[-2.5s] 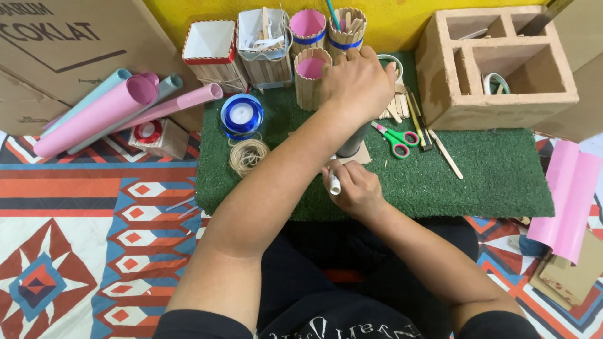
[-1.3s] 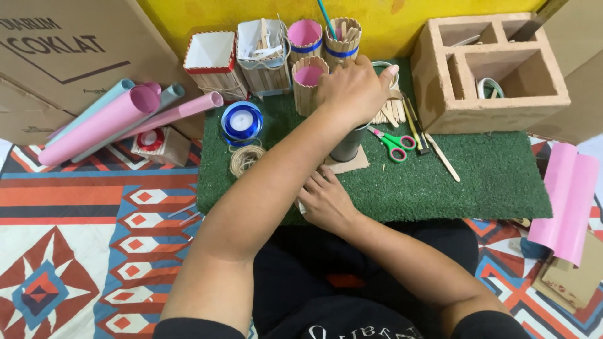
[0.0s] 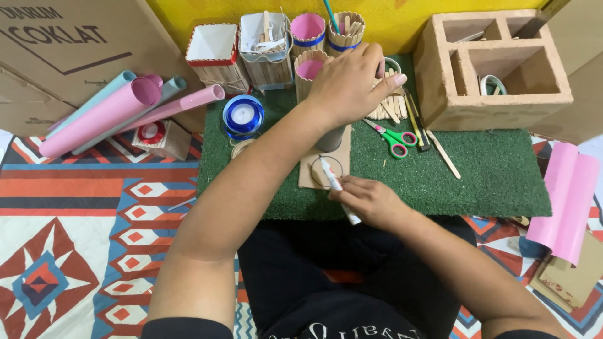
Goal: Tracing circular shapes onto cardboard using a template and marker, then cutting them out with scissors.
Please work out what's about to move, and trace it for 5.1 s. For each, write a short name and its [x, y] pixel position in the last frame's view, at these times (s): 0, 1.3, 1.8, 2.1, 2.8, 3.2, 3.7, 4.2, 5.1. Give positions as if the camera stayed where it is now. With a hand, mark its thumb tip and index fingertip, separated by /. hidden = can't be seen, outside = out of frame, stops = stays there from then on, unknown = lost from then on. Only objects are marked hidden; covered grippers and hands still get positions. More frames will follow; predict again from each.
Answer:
white marker pen: [338, 189] [297, 183] [301, 184] [313, 184] [349, 170] [435, 136] [429, 100] [420, 100] [411, 102]
gray plastic pipe: [332, 135] [326, 143] [326, 143] [326, 144] [325, 146] [325, 144] [326, 143] [327, 142] [316, 123]
left hand: [398, 73]/[374, 75] [390, 89]/[360, 94] [392, 91]/[361, 93] [391, 92]/[362, 92] [391, 93]/[362, 92] [367, 91]/[360, 90] [369, 97]/[369, 97] [379, 98]/[367, 95] [371, 48]/[378, 37]
right hand: [341, 199]/[334, 192] [303, 180]/[297, 160] [302, 179]/[301, 162] [311, 185]/[310, 169] [343, 171]/[340, 161] [437, 136]/[434, 129] [445, 96]/[428, 87] [425, 104]/[413, 87] [413, 128]/[403, 96]

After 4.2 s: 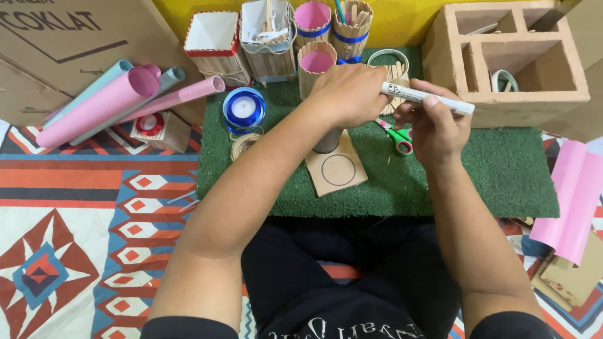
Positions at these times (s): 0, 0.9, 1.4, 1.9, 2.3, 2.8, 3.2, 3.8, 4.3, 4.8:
white marker pen: [427, 98] [415, 99] [409, 101] [413, 104] stops
gray plastic pipe: [328, 139] [317, 121] [317, 121] [334, 109] [377, 90] [396, 86] [396, 86] [372, 76] [424, 33] [403, 17]
cardboard piece with traced circles: [334, 161] [334, 161] [334, 161] [334, 161] [334, 161] [334, 161] [334, 154] [335, 150] [331, 149] [328, 148]
green and pink scissors: [396, 137] [396, 137] [396, 137] [382, 125] [428, 132] [437, 128] [390, 152] [409, 109] [438, 54] [424, 1]
left hand: [383, 93]/[370, 90] [376, 42]/[384, 29] [319, 121]/[293, 90] [350, 146]/[318, 113] [397, 110]/[365, 121] [345, 117]/[332, 109] [334, 151]/[309, 123] [320, 139]/[305, 109] [316, 138]/[308, 113] [315, 138]/[308, 113]
right hand: [431, 101]/[419, 83] [417, 125]/[409, 91] [390, 134]/[386, 104] [387, 141]/[402, 132] [424, 131]/[432, 130] [430, 127]/[443, 126] [374, 160]/[383, 144] [388, 112]/[394, 124] [446, 50]/[445, 72] [434, 15]/[447, 6]

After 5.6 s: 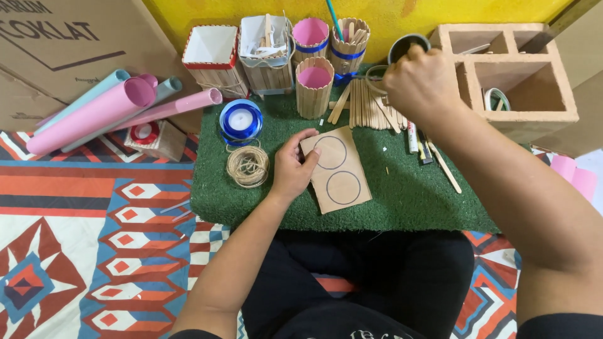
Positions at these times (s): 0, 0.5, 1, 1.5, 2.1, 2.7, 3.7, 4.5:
gray plastic pipe: [402, 53] [396, 66] [413, 42] [395, 39] [400, 38] stops
cardboard piece with traced circles: [335, 170] [337, 169] [339, 170] [338, 168] [333, 163] [330, 158] [321, 167] [325, 171]
green and pink scissors: [410, 50] [399, 64] [412, 44] [405, 31] [389, 94] [375, 153] [368, 181] [367, 181]
left hand: [318, 153]/[315, 131] [317, 153]/[316, 132] [318, 153]/[317, 132] [319, 153]/[314, 129] [318, 146]/[304, 119] [320, 148]/[312, 142] [328, 158]/[316, 150] [331, 164]/[322, 157]
right hand: [398, 72]/[413, 84] [411, 76]/[424, 66] [431, 51]/[441, 47] [423, 31]/[419, 21] [389, 113]/[379, 134] [367, 168]/[366, 141] [364, 203]/[356, 178] [363, 201]/[356, 177]

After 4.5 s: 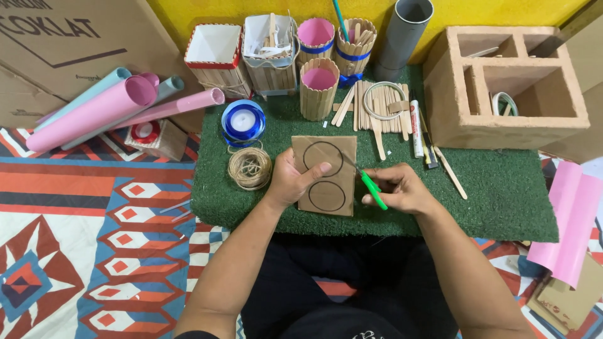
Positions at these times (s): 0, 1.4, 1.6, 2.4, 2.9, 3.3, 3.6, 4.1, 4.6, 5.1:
cardboard piece with traced circles: [325, 175] [333, 188] [333, 187] [331, 197] [362, 150] [333, 148] [308, 140] [310, 139] [313, 146] [315, 147]
green and pink scissors: [368, 184] [369, 185] [368, 184] [379, 166] [412, 138] [384, 151] [369, 161] [369, 175] stops
left hand: [332, 167]/[323, 159] [342, 179]/[333, 170] [341, 179]/[332, 169] [345, 193]/[346, 165] [344, 164]/[310, 133] [344, 162]/[327, 138] [331, 150]/[322, 135] [331, 152]/[322, 137] [336, 165]/[326, 141] [339, 173]/[328, 142]
right hand: [364, 204]/[357, 179] [364, 202]/[357, 179] [363, 201]/[359, 181] [366, 178]/[363, 158] [392, 142]/[406, 131] [366, 147]/[378, 141] [348, 172]/[357, 151] [361, 192]/[357, 166] [361, 199]/[358, 172] [360, 196]/[358, 173]

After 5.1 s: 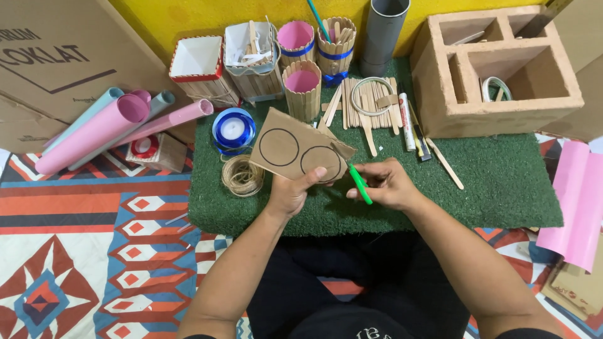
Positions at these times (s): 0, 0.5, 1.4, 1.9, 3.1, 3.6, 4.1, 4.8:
cardboard piece with traced circles: [300, 151] [303, 153] [309, 153] [338, 145] [298, 137] [304, 139] [311, 144] [316, 144]
green and pink scissors: [356, 178] [355, 177] [361, 173] [372, 152] [345, 183] [348, 183] stops
left hand: [325, 174]/[313, 145] [325, 174]/[317, 149] [331, 179]/[324, 152] [334, 167]/[326, 164] [312, 160]/[307, 150] [320, 164]/[317, 154] [323, 165]/[323, 166] [323, 167]/[322, 167]
right hand: [349, 196]/[346, 173] [347, 197]/[346, 179] [351, 190]/[350, 173] [354, 164]/[359, 149] [342, 203]/[335, 177] [344, 202]/[338, 180] [346, 202]/[340, 181] [347, 202]/[341, 184]

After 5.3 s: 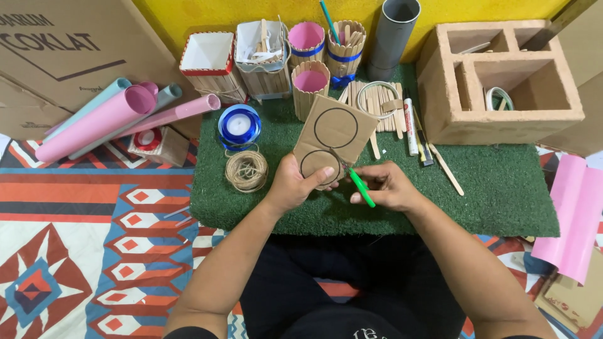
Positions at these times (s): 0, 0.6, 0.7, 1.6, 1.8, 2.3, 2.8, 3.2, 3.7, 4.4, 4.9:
cardboard piece with traced circles: [331, 143] [335, 143] [335, 143] [334, 143] [335, 144] [340, 151] [336, 153] [339, 154] [335, 154] [302, 129] [297, 119]
green and pink scissors: [356, 181] [360, 182] [360, 182] [359, 182] [359, 183] [362, 184] [359, 184] [360, 184] [357, 182] [368, 165] [363, 181]
left hand: [333, 167]/[328, 163] [334, 170]/[326, 159] [337, 167]/[328, 157] [329, 159]/[330, 170] [329, 160]/[330, 171] [336, 167]/[335, 180] [330, 167]/[330, 178] [330, 170]/[330, 177] [335, 168]/[333, 174] [307, 147]/[294, 133] [292, 133]/[291, 132]
right hand: [353, 201]/[346, 179] [357, 201]/[345, 182] [357, 202]/[346, 184] [360, 201]/[348, 182] [360, 201]/[350, 182] [362, 207]/[359, 191] [359, 206]/[348, 184] [359, 205]/[355, 189] [355, 206]/[362, 195] [369, 184]/[351, 169] [358, 197]/[349, 180]

